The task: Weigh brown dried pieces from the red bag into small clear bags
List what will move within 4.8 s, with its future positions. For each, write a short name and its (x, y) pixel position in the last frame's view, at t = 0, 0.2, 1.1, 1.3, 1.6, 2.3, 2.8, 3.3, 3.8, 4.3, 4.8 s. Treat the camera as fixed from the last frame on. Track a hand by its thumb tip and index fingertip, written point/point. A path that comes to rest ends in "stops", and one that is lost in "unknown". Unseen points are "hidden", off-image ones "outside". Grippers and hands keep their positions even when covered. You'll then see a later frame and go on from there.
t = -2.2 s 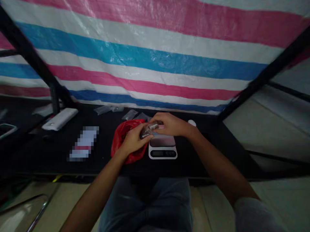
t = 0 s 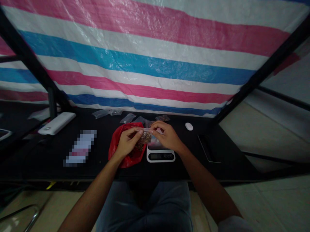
small clear measuring cup: hidden hidden hidden (167, 134) (167, 134) (161, 137) hidden hidden hidden hidden hidden
small clear zip bag: (146, 136) (146, 136) (153, 130) (171, 117) (163, 123) hidden hidden hidden hidden hidden hidden
left hand: (144, 131)/(144, 132) (143, 130)/(143, 131) (137, 128)/(138, 125) (124, 126)/(116, 123) (123, 133)/(118, 140) (129, 131)/(122, 126) (132, 125)/(132, 128) (131, 126)/(131, 123) (128, 128)/(127, 129) (136, 127)/(131, 130) (130, 129)/(132, 122)
right hand: (150, 130)/(151, 132) (150, 130)/(151, 132) (155, 125)/(154, 126) (172, 112)/(171, 113) (168, 126)/(166, 124) (165, 136)/(162, 137) (148, 140)/(147, 139) (144, 127)/(142, 129) (139, 129)/(135, 129) (130, 146)/(130, 146) (134, 146)/(129, 143)

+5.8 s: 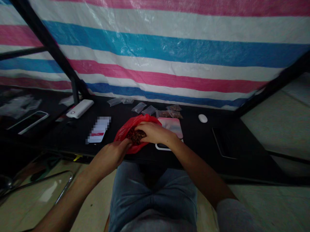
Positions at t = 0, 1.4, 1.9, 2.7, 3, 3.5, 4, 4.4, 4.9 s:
left hand: (128, 147)/(130, 146) (138, 136)/(143, 128) (139, 137)/(145, 131) (136, 131)/(141, 132) (139, 131)/(143, 132) (139, 131)/(144, 132) (139, 134)/(145, 132) (139, 131)/(144, 131) (138, 132)/(143, 131)
right hand: (141, 138)/(134, 132) (143, 132)/(139, 133) (159, 120)/(155, 119) (169, 121)/(167, 123) (165, 120)/(163, 121) (163, 116)/(159, 117) (147, 132)/(144, 130) (149, 129)/(147, 131) (163, 120)/(161, 122)

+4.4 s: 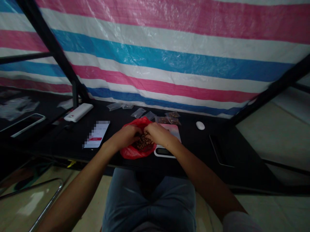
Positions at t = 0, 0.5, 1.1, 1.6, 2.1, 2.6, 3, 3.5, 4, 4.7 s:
left hand: (138, 137)/(143, 137) (137, 138)/(142, 137) (139, 138)/(143, 137) (140, 138)/(145, 138) (145, 136)/(149, 136) (169, 128)/(171, 130) (170, 129)/(173, 129) (168, 126)/(176, 126) (165, 125)/(169, 124) (146, 135)/(149, 137)
right hand: (148, 135)/(146, 137) (162, 126)/(160, 129) (169, 128)/(168, 130) (167, 127)/(166, 130) (169, 120)/(166, 121) (175, 119)/(173, 121) (174, 121)/(171, 123) (175, 121)/(171, 123) (175, 125)/(172, 127) (175, 124)/(173, 127)

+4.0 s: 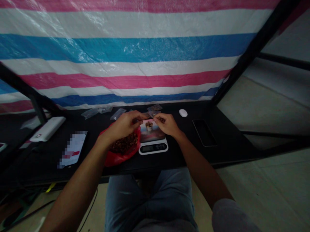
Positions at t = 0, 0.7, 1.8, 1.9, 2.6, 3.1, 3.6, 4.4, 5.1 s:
left hand: (142, 122)/(147, 121) (127, 137)/(132, 138) (150, 124)/(153, 125) (150, 123)/(154, 124) (150, 125)/(155, 117) (143, 122)/(147, 118) (135, 134)/(137, 136) (131, 124)/(125, 116) (129, 116)/(123, 105)

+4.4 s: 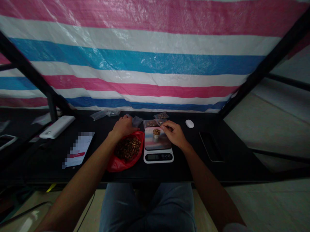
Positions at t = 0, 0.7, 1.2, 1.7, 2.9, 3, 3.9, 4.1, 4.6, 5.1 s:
small clear measuring cup: (156, 134) (156, 134) (157, 134) (159, 131) (152, 133) (151, 133) (154, 129) (160, 124) (157, 133) (157, 135)
small clear zip bag: (137, 121) (140, 116) (135, 116) (149, 131) (146, 133) (145, 133) (146, 133) (143, 129) (141, 117) (143, 118)
left hand: (137, 129)/(132, 121) (138, 121)/(133, 110) (128, 123)/(115, 105) (147, 139)/(147, 117) (151, 139)/(149, 121) (151, 139)/(150, 122) (152, 137)/(150, 123) (148, 132)/(147, 123) (143, 118)/(145, 113) (142, 122)/(143, 115)
right hand: (162, 127)/(160, 129) (162, 128)/(160, 128) (157, 140)/(156, 130) (158, 136)/(157, 128) (153, 135)/(150, 128) (153, 135)/(148, 127) (153, 134)/(156, 128) (158, 130)/(160, 120) (157, 139)/(154, 128) (161, 127)/(159, 124)

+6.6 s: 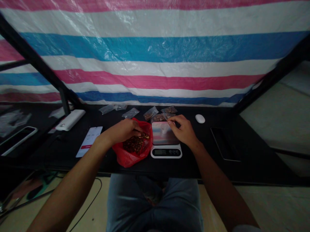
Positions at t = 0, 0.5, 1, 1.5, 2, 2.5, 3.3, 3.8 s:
left hand: (141, 134)/(145, 137) (163, 126)/(166, 129) (165, 128)/(170, 130) (142, 134)/(146, 136) (143, 138)/(147, 137) (140, 137)/(144, 138) (143, 131)/(147, 132) (165, 126)/(167, 131)
right hand: (169, 121)/(166, 122) (173, 119)/(170, 120) (173, 119)/(170, 120) (181, 118)/(179, 118) (191, 120)/(187, 118) (208, 120)/(203, 118) (164, 126)/(163, 126) (170, 121)/(168, 120)

